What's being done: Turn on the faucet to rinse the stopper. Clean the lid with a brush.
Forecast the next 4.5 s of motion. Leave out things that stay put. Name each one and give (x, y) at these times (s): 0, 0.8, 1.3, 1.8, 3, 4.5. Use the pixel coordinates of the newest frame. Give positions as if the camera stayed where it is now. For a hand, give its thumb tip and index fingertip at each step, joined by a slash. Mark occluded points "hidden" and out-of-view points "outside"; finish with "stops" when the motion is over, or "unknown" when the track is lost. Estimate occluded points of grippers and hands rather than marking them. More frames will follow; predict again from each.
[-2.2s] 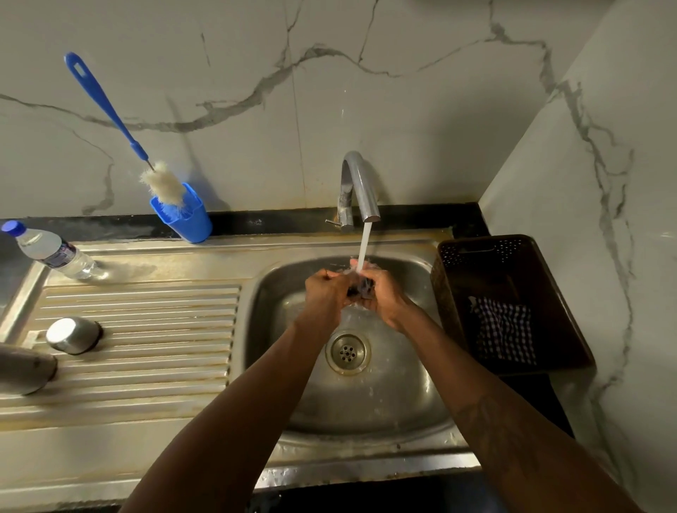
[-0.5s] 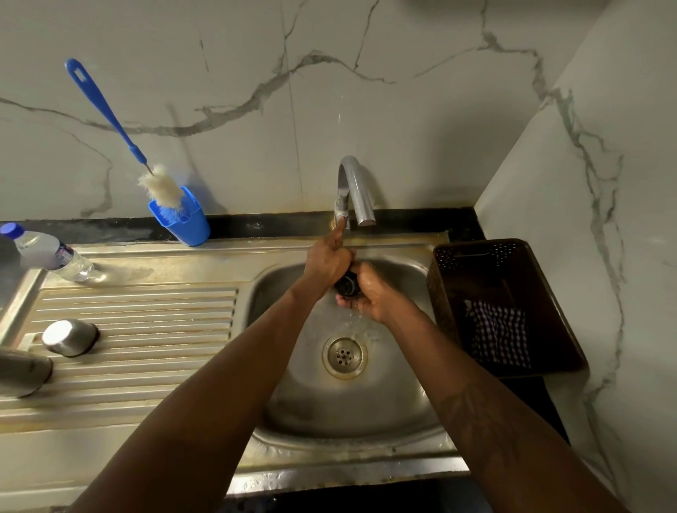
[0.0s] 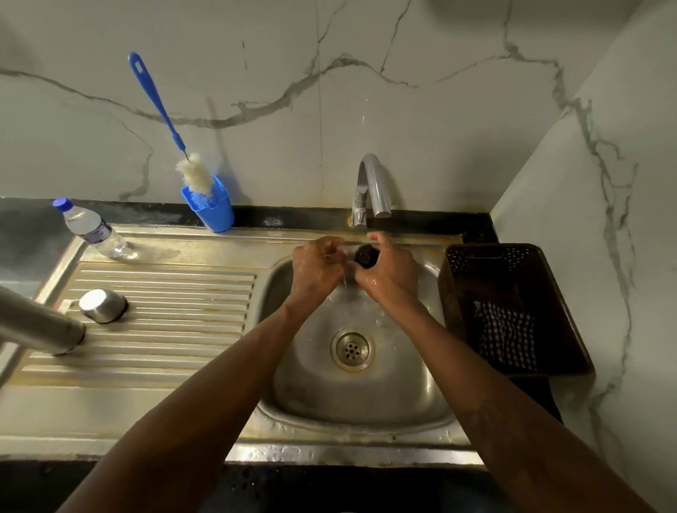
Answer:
black flask stopper: (366, 256) (337, 281) (301, 292) (156, 299) hidden (103, 332)
steel cup-shaped flask lid: (103, 306) (103, 306) (103, 306) (103, 306) (95, 305) (235, 267)
left hand: (340, 252)/(339, 241) (288, 297)/(276, 265) (239, 311)/(235, 286) (121, 326)/(119, 310) (55, 323)/(58, 313) (232, 274)/(215, 260)
right hand: (346, 265)/(368, 236) (318, 299)/(334, 278) (280, 307)/(301, 290) (121, 321)/(150, 290) (116, 324)/(92, 290) (223, 259)/(234, 256)

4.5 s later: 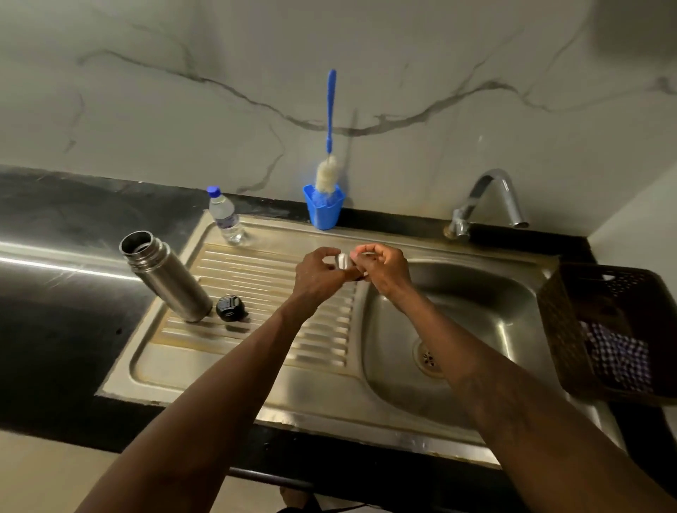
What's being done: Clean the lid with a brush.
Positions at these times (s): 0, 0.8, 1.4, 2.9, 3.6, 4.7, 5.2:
steel cup-shaped flask lid: (345, 262) (359, 252) (318, 228) (342, 248) (355, 265) (370, 249) (364, 240)
blue and white bottle brush: (329, 151) (329, 151) (328, 150) (446, 180) (464, 235) (479, 275) (447, 278)
left hand: (362, 266)/(340, 252) (365, 239)/(371, 237) (322, 195)/(315, 214) (340, 226)/(346, 230) (373, 255)/(364, 253) (372, 225)/(373, 241) (373, 216)/(374, 227)
right hand: (352, 252)/(357, 251) (366, 226)/(365, 226) (322, 169)/(341, 156) (430, 178)/(433, 178) (440, 232)/(448, 255) (411, 253)/(413, 264) (406, 260)/(405, 270)

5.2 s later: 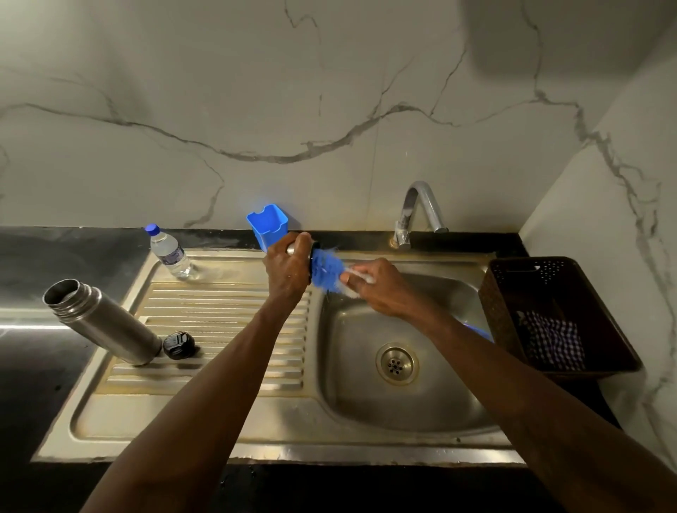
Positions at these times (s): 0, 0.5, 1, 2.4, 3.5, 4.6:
steel cup-shaped flask lid: (308, 260) (312, 260) (300, 282) (312, 277) (313, 265) (339, 249)
blue and white bottle brush: (381, 288) (395, 286) (401, 278) (388, 294) (384, 264) (392, 300)
left hand: (307, 237)/(309, 247) (311, 232)/(313, 251) (310, 257)/(311, 282) (325, 259)/(330, 259) (314, 238)/(317, 252) (330, 235)/(345, 240)
right hand: (342, 275)/(344, 284) (342, 274)/(353, 260) (372, 286)/(353, 258) (361, 276)/(360, 280) (361, 261)/(362, 256) (359, 250)/(360, 237)

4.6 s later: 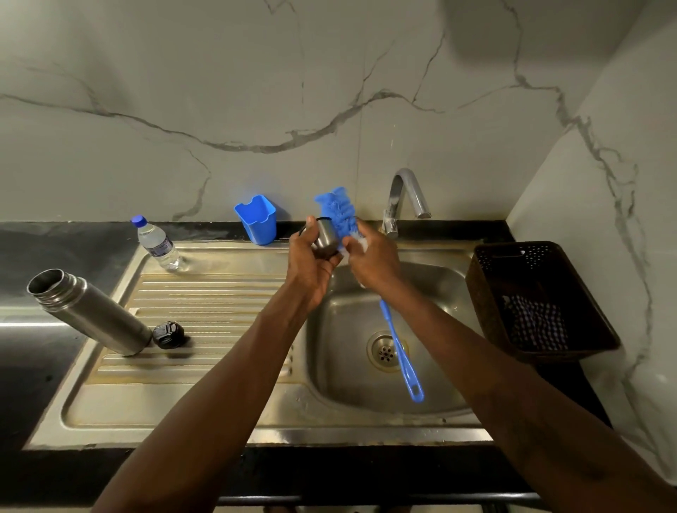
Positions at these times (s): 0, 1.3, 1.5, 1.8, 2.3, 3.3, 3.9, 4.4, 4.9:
steel cup-shaped flask lid: (324, 236) (301, 229) (311, 225) (316, 247) (320, 238) (316, 256) (311, 242) (309, 233) (312, 209)
blue and white bottle brush: (377, 286) (376, 289) (370, 283) (365, 283) (370, 273) (357, 278) (373, 276) (368, 272) (361, 276)
left hand: (313, 222)/(330, 227) (322, 213)/(331, 218) (332, 229)/(301, 215) (324, 212)/(335, 219) (316, 210)/(335, 218) (316, 228)/(329, 225) (298, 219)/(321, 221) (293, 209)/(321, 210) (295, 212)/(317, 205)
right hand: (342, 237)/(344, 224) (336, 232)/(338, 223) (337, 231)/(340, 216) (330, 237)/(332, 218) (343, 225)/(345, 209) (324, 234)/(321, 214) (333, 226)/(335, 211) (334, 222)/(335, 205) (338, 218)/(343, 200)

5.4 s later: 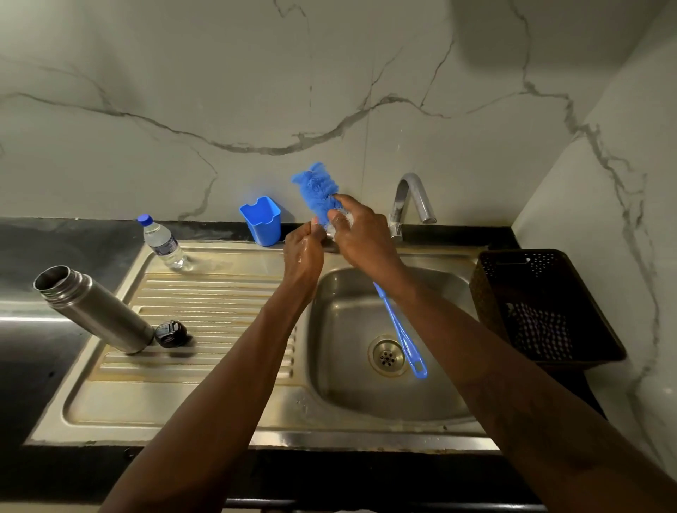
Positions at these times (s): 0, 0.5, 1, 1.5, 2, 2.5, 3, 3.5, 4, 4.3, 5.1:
steel cup-shaped flask lid: (323, 232) (308, 238) (324, 238) (316, 234) (311, 236) (304, 215) (305, 212) (306, 208) (306, 210) (306, 210) (294, 224)
blue and white bottle brush: (368, 271) (358, 274) (371, 270) (367, 272) (375, 288) (368, 299) (359, 264) (363, 282) (363, 251) (372, 261) (331, 276)
left hand: (317, 224)/(332, 234) (306, 224)/(314, 222) (312, 228)/(318, 227) (308, 226)/(318, 223) (290, 222)/(305, 227) (280, 213)/(297, 212) (306, 219)/(319, 228) (283, 214)/(302, 211) (308, 216)/(317, 227) (282, 206)/(298, 211) (280, 224)/(290, 228)
right hand: (334, 211)/(335, 196) (327, 225)/(327, 206) (340, 211)/(340, 196) (329, 226)/(328, 203) (334, 232)/(336, 212) (337, 234)/(342, 217) (318, 216)/(318, 192) (336, 218)/(341, 200) (312, 207)/(311, 182) (335, 203)/(337, 186) (293, 220)/(292, 198)

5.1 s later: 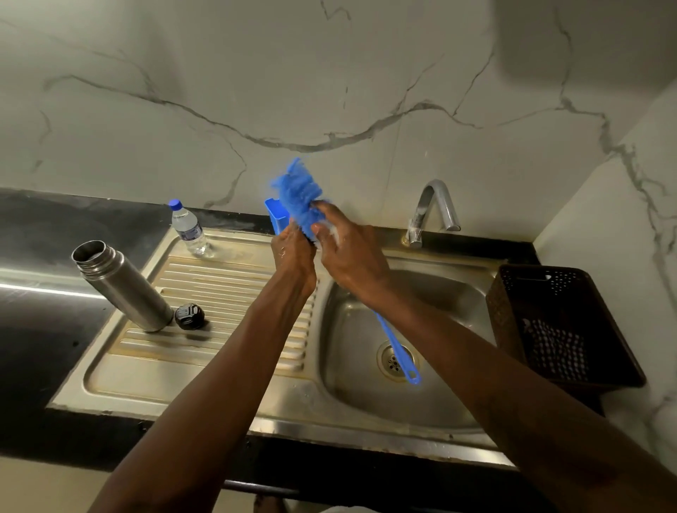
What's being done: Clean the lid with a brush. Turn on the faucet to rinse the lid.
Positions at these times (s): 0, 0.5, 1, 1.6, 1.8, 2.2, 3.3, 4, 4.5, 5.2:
steel cup-shaped flask lid: (320, 220) (312, 228) (302, 216) (289, 201) (286, 199) (278, 209) (259, 230) (257, 223) (259, 221) (383, 258)
blue and white bottle brush: (353, 273) (356, 259) (358, 262) (345, 283) (344, 278) (345, 257) (341, 171) (301, 168) (294, 159) (297, 160)
left hand: (306, 219)/(316, 224) (294, 220)/(308, 222) (298, 221)/(313, 237) (278, 213)/(296, 208) (274, 210)/(290, 210) (298, 218)/(307, 234) (243, 225)/(253, 226) (244, 217)/(252, 220) (249, 215)/(258, 217) (371, 228)/(372, 235)
right hand: (322, 215)/(322, 194) (328, 197)/(330, 178) (315, 206)/(318, 190) (320, 218)/(328, 200) (320, 221)/(327, 199) (309, 208)/(314, 182) (319, 182)/(311, 181) (285, 191)/(285, 190) (291, 200)/(274, 196) (371, 269)/(381, 254)

